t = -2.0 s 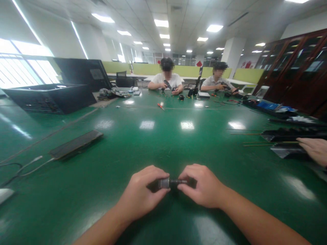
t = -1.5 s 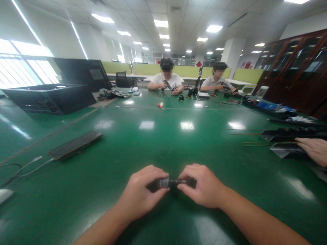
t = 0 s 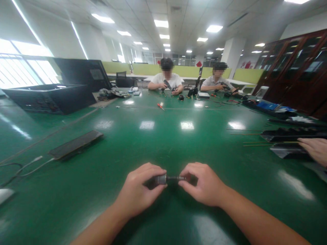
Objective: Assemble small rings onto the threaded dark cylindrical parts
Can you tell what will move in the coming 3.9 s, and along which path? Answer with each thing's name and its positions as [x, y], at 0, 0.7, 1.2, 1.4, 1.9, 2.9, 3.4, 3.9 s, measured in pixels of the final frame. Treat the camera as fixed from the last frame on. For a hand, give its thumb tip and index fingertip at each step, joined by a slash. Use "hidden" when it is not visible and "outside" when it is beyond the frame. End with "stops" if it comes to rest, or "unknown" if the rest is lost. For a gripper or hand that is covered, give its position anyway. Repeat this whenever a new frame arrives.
dark threaded cylindrical part with grey collar: [162, 180] [162, 179] [161, 178] [161, 178] [160, 177] [111, 154] [89, 165] [43, 188]
stack of small dark rings: [180, 178] [181, 178] [182, 177] [182, 177] [183, 176] [182, 179] [180, 182] [169, 188]
left hand: [164, 183]/[167, 175] [164, 182]/[166, 174] [163, 182]/[166, 173] [163, 182]/[166, 173] [162, 180]/[165, 172] [117, 158]/[112, 152] unknown
right hand: [182, 182]/[182, 183] [182, 182]/[183, 182] [182, 183]/[184, 182] [182, 182]/[184, 182] [182, 180]/[184, 181] [181, 185]/[182, 183] [179, 187]/[180, 184] [169, 192]/[167, 192]

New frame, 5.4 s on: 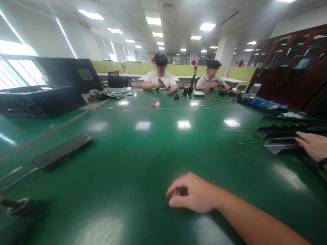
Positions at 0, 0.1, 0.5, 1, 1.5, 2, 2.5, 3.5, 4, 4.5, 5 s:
dark threaded cylindrical part with grey collar: [20, 206] [20, 206] [64, 179] [103, 157] [163, 188] [165, 191] [165, 192] [163, 189] [162, 188] stops
stack of small dark rings: hidden hidden hidden [96, 150] [170, 191] [175, 190] [176, 190] [176, 186] stops
right hand: [169, 207]/[166, 200] [169, 208]/[166, 201] [169, 208]/[165, 200] [172, 194]/[168, 189] [183, 169]/[174, 170] [174, 197]/[174, 193] [173, 197]/[173, 195] [174, 193]/[174, 193] [174, 191]/[175, 192] [174, 190]/[174, 191] [175, 188]/[175, 190]

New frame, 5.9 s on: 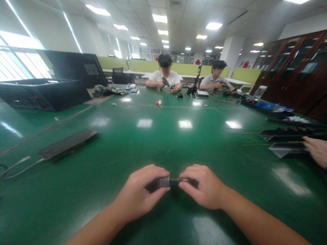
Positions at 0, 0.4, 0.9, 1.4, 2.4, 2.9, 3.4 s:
dark threaded cylindrical part with grey collar: [165, 182] [165, 182] [163, 180] [162, 179] [148, 158] [102, 169] [27, 187]
stack of small dark rings: [181, 180] [181, 180] [182, 177] [183, 177] [182, 181] [179, 185] [173, 190]
left hand: [166, 187]/[169, 178] [165, 187]/[169, 177] [165, 185]/[167, 176] [163, 184]/[167, 174] [151, 164]/[149, 154] unknown
right hand: [181, 184]/[180, 186] [181, 184]/[180, 185] [181, 182]/[181, 184] [182, 183]/[181, 183] [181, 187]/[180, 186] [178, 193]/[177, 191] [172, 201]/[167, 194]

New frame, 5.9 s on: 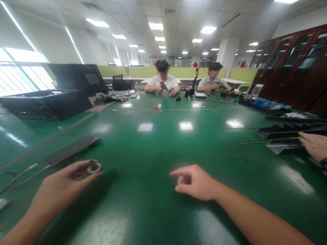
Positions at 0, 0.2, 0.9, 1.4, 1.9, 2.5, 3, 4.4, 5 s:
dark threaded cylindrical part with grey collar: hidden [143, 171] [165, 185] [167, 186] [168, 186] [167, 185] [166, 184] [164, 182] [163, 180]
stack of small dark rings: hidden [149, 169] [175, 185] [178, 186] [179, 186] [179, 185] [179, 184] [179, 182] [179, 180]
right hand: [176, 191]/[169, 178] [187, 171]/[177, 162] [179, 199]/[177, 185] [178, 194]/[177, 188] [178, 192]/[178, 189] [178, 190]/[179, 188] [179, 190]/[180, 188] [180, 188]/[181, 186] [180, 186]/[181, 184]

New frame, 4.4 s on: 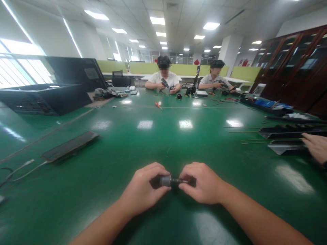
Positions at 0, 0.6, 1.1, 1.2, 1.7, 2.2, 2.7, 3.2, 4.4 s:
dark threaded cylindrical part with grey collar: [166, 181] [165, 179] [165, 178] [165, 178] [164, 178] [164, 177] [162, 176] [161, 176] [138, 149]
left hand: [168, 185]/[169, 179] [167, 183]/[169, 177] [167, 182]/[168, 176] [166, 182]/[168, 176] [166, 182]/[167, 175] [166, 182]/[167, 175] [164, 180]/[166, 173] [163, 179]/[165, 172] [144, 153]/[141, 147]
right hand: [182, 187]/[183, 185] [181, 185]/[183, 183] stops

